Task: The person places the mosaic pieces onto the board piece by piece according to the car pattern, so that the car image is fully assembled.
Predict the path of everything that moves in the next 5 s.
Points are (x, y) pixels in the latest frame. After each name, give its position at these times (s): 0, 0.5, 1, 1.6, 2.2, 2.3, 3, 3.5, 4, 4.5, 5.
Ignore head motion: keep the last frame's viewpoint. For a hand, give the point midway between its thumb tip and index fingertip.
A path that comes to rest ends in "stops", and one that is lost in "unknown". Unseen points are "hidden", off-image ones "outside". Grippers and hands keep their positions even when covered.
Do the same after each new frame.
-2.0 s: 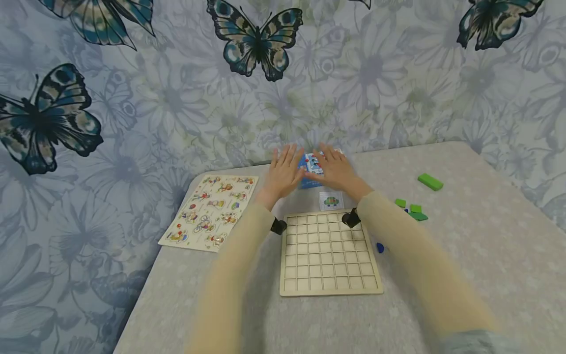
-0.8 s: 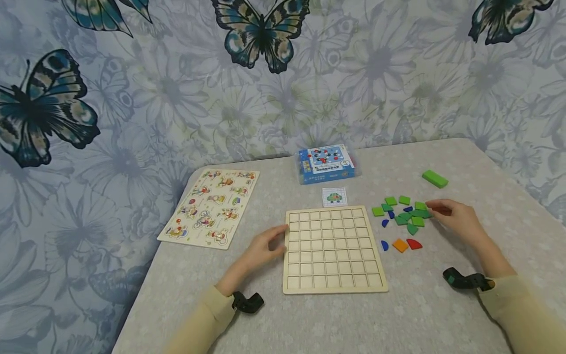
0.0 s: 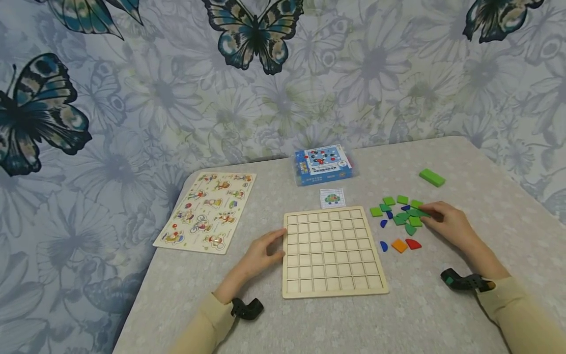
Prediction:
dark green quarter-circle tile: (423, 213) (425, 208) (398, 201) (347, 217) (337, 228) (336, 231) stops
right hand: (413, 213) (416, 208) (389, 203) (337, 217) (325, 229) (326, 231) (325, 235) (325, 235) (324, 234) (338, 215) (402, 192)

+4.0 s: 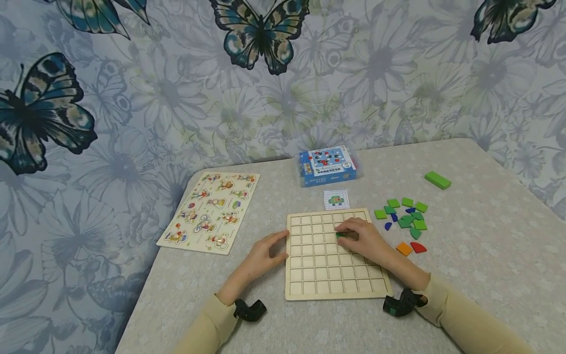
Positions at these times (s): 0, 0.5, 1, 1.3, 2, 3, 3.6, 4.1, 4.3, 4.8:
light green square tile: (421, 207) (421, 207) (421, 207) (421, 207) (420, 207) (368, 202) (333, 218) (330, 228) (330, 233) (330, 236)
right hand: (328, 236) (343, 216) (407, 194) (416, 199) (417, 205) (364, 202) (329, 218) (324, 229) (323, 233) (323, 236)

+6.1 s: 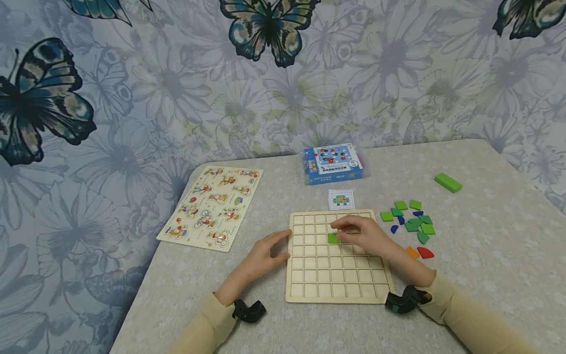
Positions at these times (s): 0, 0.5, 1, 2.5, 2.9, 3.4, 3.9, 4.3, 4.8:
dark green quarter-circle tile: (425, 219) (425, 219) (425, 219) (426, 221) (425, 220) (409, 207) (365, 211) (330, 224) (320, 234)
right hand: (327, 232) (376, 205) (422, 210) (420, 218) (419, 217) (403, 204) (361, 207) (327, 221) (315, 231)

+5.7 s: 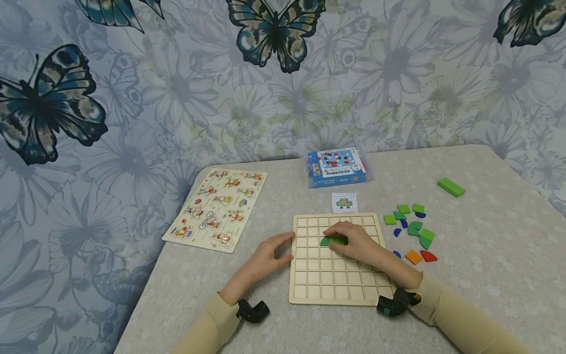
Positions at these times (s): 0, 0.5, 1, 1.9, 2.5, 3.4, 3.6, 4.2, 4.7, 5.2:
dark green quarter-circle tile: (416, 225) (416, 225) (416, 225) (414, 225) (413, 226) (364, 210) (341, 215) (310, 240) (312, 249) (314, 252)
right hand: (318, 240) (344, 226) (408, 209) (410, 224) (410, 224) (361, 209) (339, 214) (306, 238) (305, 248) (307, 250)

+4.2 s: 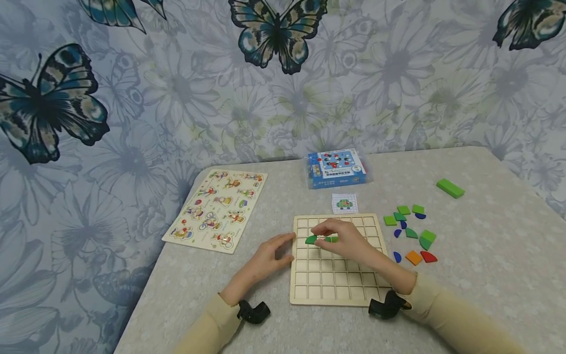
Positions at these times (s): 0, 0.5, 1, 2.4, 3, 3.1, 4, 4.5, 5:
dark green quarter-circle tile: (311, 240) (312, 250) stops
right hand: (307, 238) (306, 248) (308, 250) (322, 229) (410, 193) (412, 196) (413, 205) stops

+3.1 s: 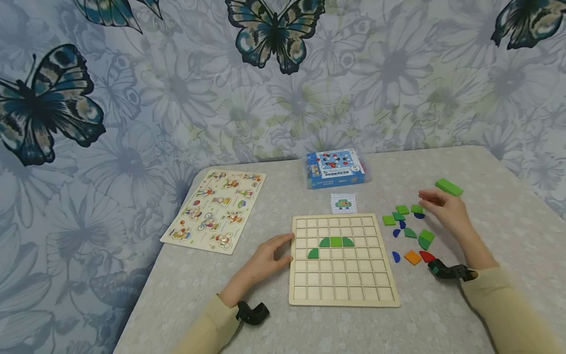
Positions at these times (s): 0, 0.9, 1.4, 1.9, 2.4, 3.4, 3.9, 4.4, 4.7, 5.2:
light green square tile: (417, 208) (417, 207) (416, 208) (415, 207) (415, 202) (332, 233) (324, 248) (325, 251) stops
right hand: (411, 196) (412, 205) (411, 206) (410, 206) (409, 201) (327, 232) (316, 248) (317, 253) (316, 253) (330, 245)

